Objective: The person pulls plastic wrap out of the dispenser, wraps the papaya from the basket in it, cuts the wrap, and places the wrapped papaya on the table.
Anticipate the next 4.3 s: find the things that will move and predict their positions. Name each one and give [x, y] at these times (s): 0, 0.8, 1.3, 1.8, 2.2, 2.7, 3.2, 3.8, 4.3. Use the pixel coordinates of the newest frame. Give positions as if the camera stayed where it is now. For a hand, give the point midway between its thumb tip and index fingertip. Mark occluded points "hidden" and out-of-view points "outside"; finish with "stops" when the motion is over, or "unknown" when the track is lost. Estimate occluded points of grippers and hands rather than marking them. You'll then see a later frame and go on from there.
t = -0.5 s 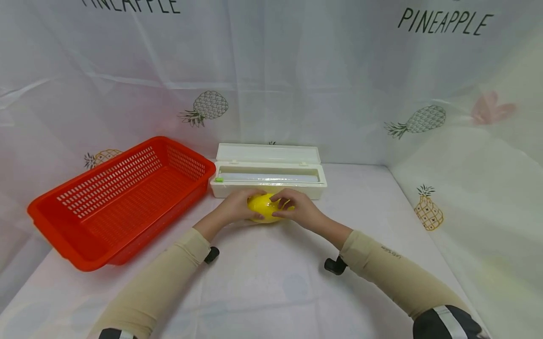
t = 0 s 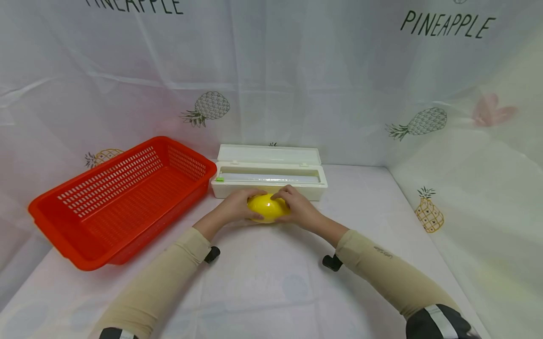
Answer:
right hand: [273, 213] [273, 209] [274, 208] [277, 205] [275, 202] [274, 198] [283, 201] [277, 207] [277, 206]

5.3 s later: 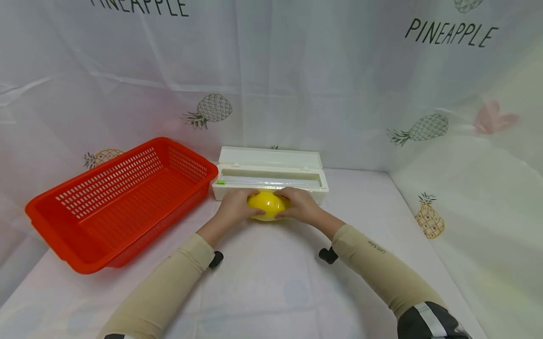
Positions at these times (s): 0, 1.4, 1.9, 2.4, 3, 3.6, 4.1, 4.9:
left hand: [262, 204] [256, 204] [241, 196] [228, 195] [225, 191] [226, 186] [226, 183] [224, 181]
right hand: [275, 207] [273, 210] [273, 212] [271, 212] [265, 209] [259, 194] [248, 185] [226, 184]

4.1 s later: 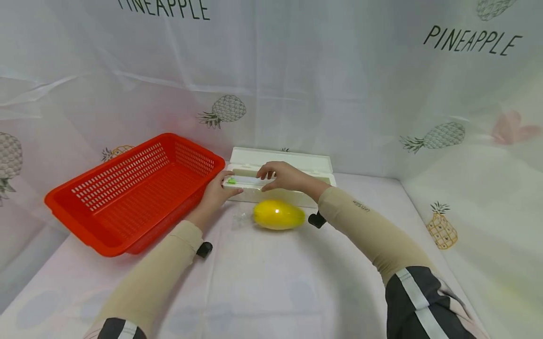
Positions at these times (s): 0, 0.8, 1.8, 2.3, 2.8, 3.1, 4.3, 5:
green sliding cutter of the wrap dispenser: [232, 181] [232, 181] [230, 182] [237, 182] [246, 182] [248, 182] [280, 185] [302, 187]
right hand: [259, 186] [237, 183] [230, 183] [237, 184] [245, 186] [246, 186] [281, 189] [302, 191]

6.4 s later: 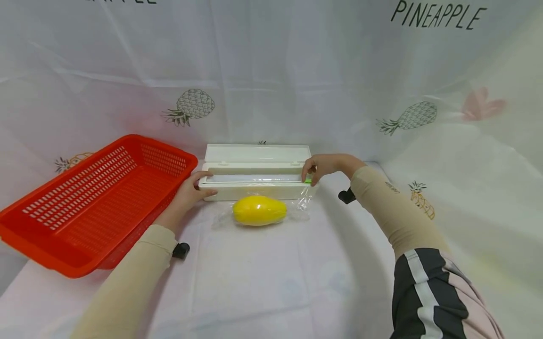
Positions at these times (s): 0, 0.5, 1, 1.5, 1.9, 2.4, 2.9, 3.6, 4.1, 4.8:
left hand: [212, 183] [212, 184] [212, 183] [212, 181] [212, 182] [212, 181] [212, 183] [209, 193] [216, 192] [238, 197]
right hand: [310, 185] [313, 186] [316, 188] [299, 182] [274, 187] [264, 190] [256, 200] stops

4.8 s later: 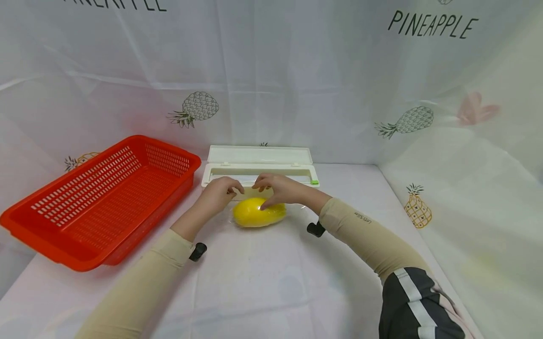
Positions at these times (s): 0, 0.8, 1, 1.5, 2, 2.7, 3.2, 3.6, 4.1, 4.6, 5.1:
left hand: [240, 196] [238, 193] [240, 193] [246, 202] [245, 199] [246, 203] [247, 207] [248, 204] [247, 211] [245, 213] [241, 202]
right hand: [257, 201] [261, 202] [262, 202] [259, 197] [260, 199] [261, 203] [262, 206] [263, 208] [261, 207] [253, 211] [256, 216]

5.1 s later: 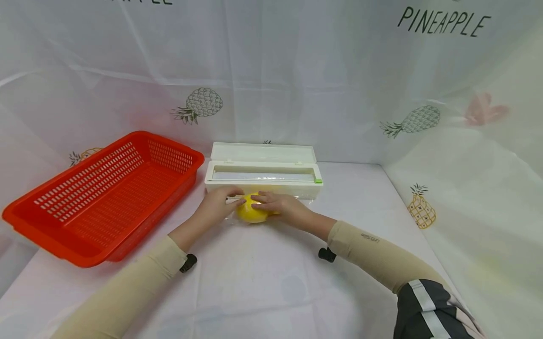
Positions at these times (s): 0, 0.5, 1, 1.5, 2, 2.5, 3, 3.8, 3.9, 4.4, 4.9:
yellow papaya: [255, 208] [258, 228] [264, 229] [266, 228] [263, 227] [261, 225] stops
clear plastic wrap sheet: [254, 208] [257, 229] [260, 236] [264, 240] stops
left hand: [244, 201] [250, 223] [257, 229] [262, 228] [261, 230] [258, 224] [256, 222] stops
right hand: [260, 215] [267, 234] [274, 235] [277, 225] [272, 225] [278, 237] [278, 261] [277, 253] [276, 253] [277, 253] [281, 253]

